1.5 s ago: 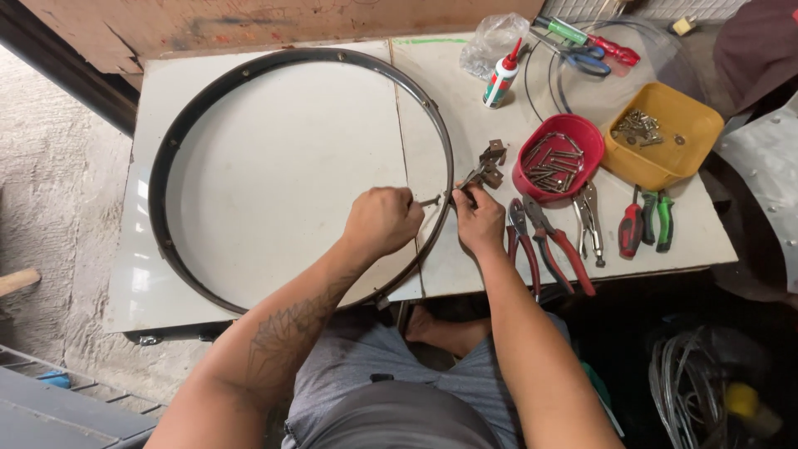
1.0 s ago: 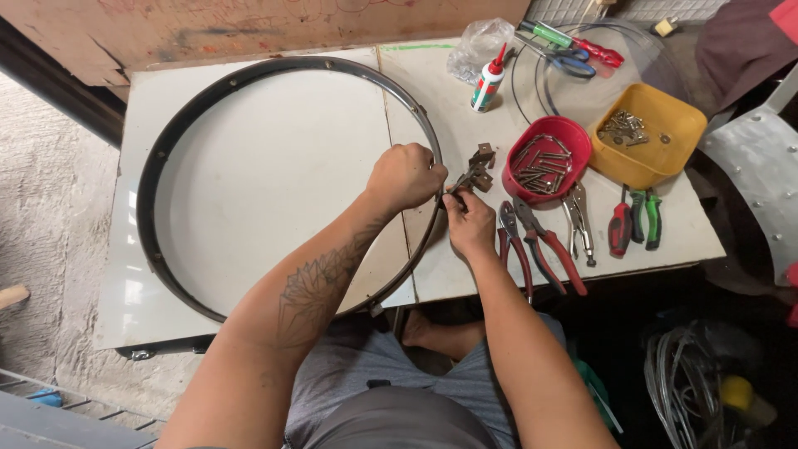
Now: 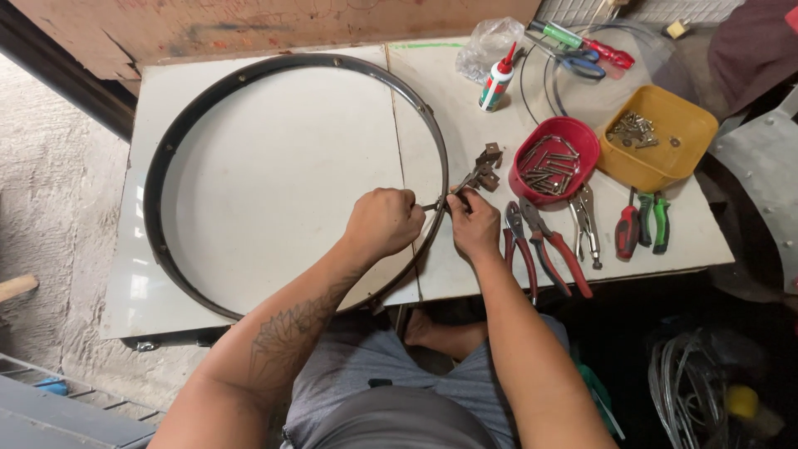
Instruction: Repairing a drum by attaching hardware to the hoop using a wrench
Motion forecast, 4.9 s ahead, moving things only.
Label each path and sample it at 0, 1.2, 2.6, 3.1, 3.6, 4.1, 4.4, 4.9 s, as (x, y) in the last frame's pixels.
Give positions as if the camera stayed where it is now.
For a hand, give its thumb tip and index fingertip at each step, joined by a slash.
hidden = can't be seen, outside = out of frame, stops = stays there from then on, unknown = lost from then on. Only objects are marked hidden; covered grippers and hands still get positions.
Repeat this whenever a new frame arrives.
slim steel wrench: (426, 207) hidden (440, 182) (433, 221) (421, 214) (437, 191) (433, 205) (427, 229)
left hand: (414, 210)/(402, 218) (446, 182)/(437, 188) (435, 172)/(425, 179) (429, 239)/(417, 244) (415, 223)/(401, 233) (428, 183)/(418, 192) (443, 184)/(428, 191) (416, 249)/(404, 255)

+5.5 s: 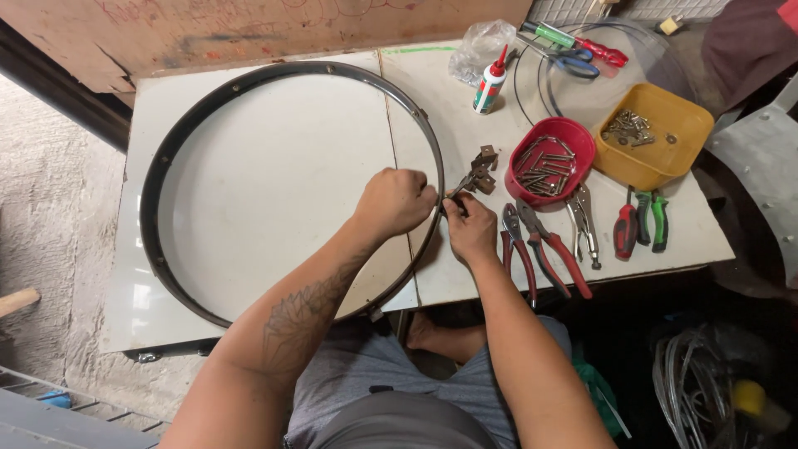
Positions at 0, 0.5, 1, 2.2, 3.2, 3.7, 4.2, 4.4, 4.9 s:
slim steel wrench: (435, 200) (427, 218) (412, 220) (431, 220) (409, 184) (419, 195) (430, 206) (434, 210) (431, 231)
left hand: (429, 190)/(414, 203) (422, 227)/(409, 238) (409, 236)/(393, 247) (426, 232)/(417, 244) (407, 183)/(393, 193) (431, 170)/(422, 181) (433, 195)/(422, 208) (431, 222)/(423, 228) (421, 261)/(415, 261)

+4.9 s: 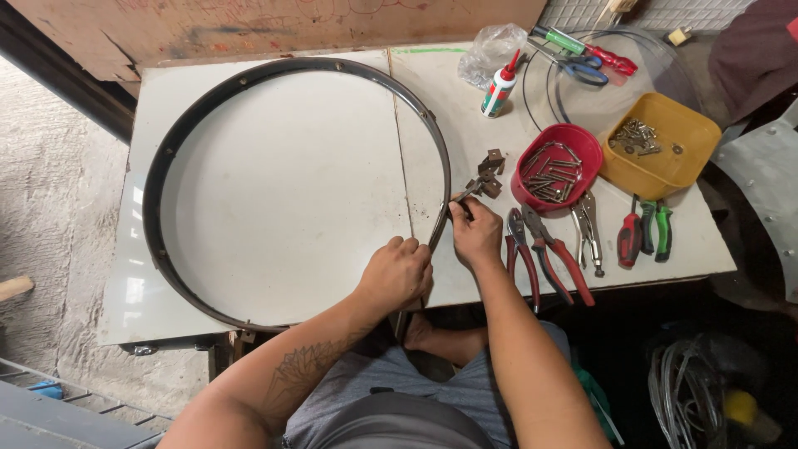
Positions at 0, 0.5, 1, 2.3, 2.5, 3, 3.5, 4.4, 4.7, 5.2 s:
slim steel wrench: (436, 232) (416, 226) (441, 203) (446, 176) (447, 192) (440, 212) (433, 233) (438, 198) (434, 204) (426, 212)
left hand: (426, 262)/(419, 262) (416, 241)/(404, 247) (435, 191)/(423, 198) (452, 140)/(440, 150) (459, 156)/(443, 168) (442, 188)/(424, 205) (424, 261)/(414, 262) (435, 187)/(419, 198) (451, 179)/(437, 190) (424, 217)/(405, 230)

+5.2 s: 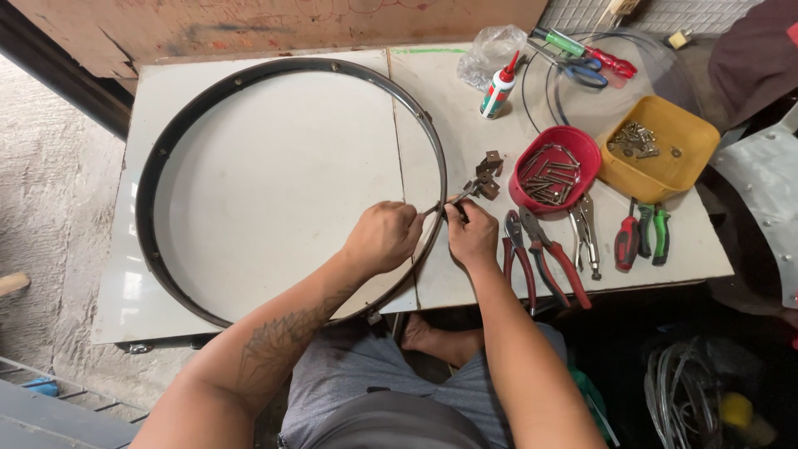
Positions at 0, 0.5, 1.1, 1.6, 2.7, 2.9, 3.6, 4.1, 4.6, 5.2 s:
slim steel wrench: (425, 213) (426, 236) (431, 203) (444, 185) (444, 180) (444, 187) (436, 221) (430, 241) (431, 242) (384, 301)
short steel open-end wrench: (461, 196) (461, 198) (461, 196) (462, 200) (462, 200) (461, 200) (459, 200) (460, 200) (468, 205) (504, 225)
left hand: (423, 218)/(404, 231) (415, 260)/(403, 265) (424, 202)/(408, 215) (450, 162)/(438, 171) (451, 136)/(441, 147) (448, 140)/(439, 157) (438, 226)/(423, 238) (419, 271)/(407, 271) (422, 268)/(410, 276) (361, 326)/(348, 322)
right hand: (449, 203)/(452, 200) (449, 204)/(451, 202) (450, 204)/(455, 200) (451, 205)/(454, 199) (449, 207)/(453, 203) (449, 208)/(452, 205) (448, 207)/(451, 204) (447, 208)/(451, 206) (452, 213)/(456, 211) (485, 227)/(487, 225)

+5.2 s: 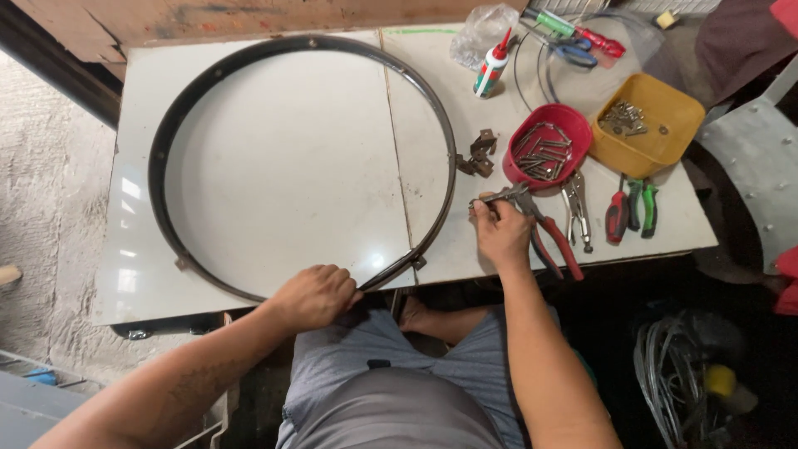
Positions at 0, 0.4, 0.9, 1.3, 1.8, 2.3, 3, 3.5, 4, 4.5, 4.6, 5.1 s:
black drum hoop: (302, 170) (274, 161) (265, 161) (266, 161) (285, 167) (298, 167) stops
slim steel wrench: (382, 273) (319, 279) (309, 258) (380, 233) (389, 259) (401, 262) (403, 262) (419, 207) (420, 220) (421, 232) (419, 233) (396, 218)
short steel open-end wrench: (497, 197) (483, 201) (444, 179) (444, 178) (462, 191) (470, 205) stops
left hand: (360, 297)/(347, 294) (294, 292)/(278, 292) (286, 271)/(278, 276) (364, 256)/(359, 258) (373, 278)/(370, 279) (384, 282)/(381, 281) (385, 280)/(382, 280) (417, 209)/(400, 218) (450, 179)/(434, 192) (408, 246)/(397, 251) (406, 249)/(394, 256) (391, 229)/(377, 236)
right hand: (479, 200)/(481, 198) (465, 210)/(467, 209) (429, 186)/(432, 180) (427, 184)/(431, 179) (443, 202)/(447, 197) (451, 209)/(457, 203) stops

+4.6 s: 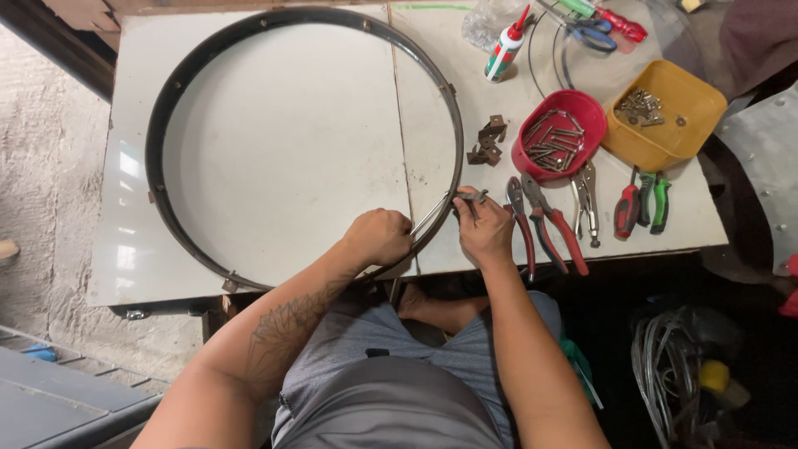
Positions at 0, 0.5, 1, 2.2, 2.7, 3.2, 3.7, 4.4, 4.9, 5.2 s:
slim steel wrench: (424, 221) (401, 205) (443, 189) (440, 196) (421, 218) (424, 181) (457, 172) (436, 200) (422, 219) (418, 217)
left hand: (409, 237)/(397, 243) (395, 216)/(381, 222) (437, 182)/(421, 185) (433, 199)/(419, 205) (401, 239)/(392, 242) (420, 178)/(406, 182) (469, 147)/(451, 156) (455, 163)/(435, 174) (401, 240)/(393, 243) (393, 239)/(387, 239)

